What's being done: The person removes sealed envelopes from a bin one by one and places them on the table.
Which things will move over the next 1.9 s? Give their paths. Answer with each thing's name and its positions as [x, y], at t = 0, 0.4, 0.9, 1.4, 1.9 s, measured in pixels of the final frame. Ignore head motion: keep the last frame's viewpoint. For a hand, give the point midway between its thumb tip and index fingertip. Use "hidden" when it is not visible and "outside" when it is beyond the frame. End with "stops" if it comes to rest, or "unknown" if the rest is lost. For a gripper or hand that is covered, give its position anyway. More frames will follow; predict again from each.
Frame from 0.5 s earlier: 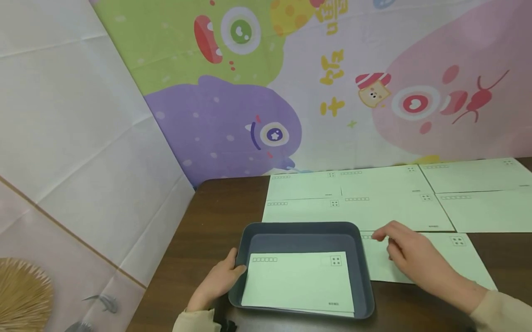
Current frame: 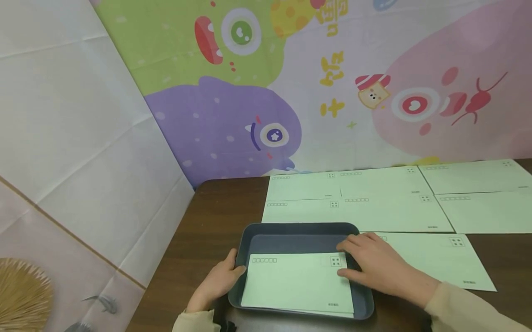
right hand: [332, 257] [333, 266] [333, 262] [327, 273] [322, 277]

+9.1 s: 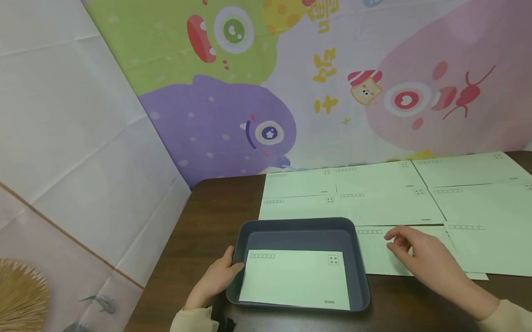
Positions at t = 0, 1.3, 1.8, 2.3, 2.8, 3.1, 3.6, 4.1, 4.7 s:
pale green envelope: [295, 279] [295, 278] [296, 276] [297, 274] [293, 280] [290, 288] [287, 297] [297, 271] [359, 245]
right hand: [377, 236] [326, 269] [329, 261] [332, 257] [327, 268] [325, 285] [325, 298] [338, 261] [394, 230]

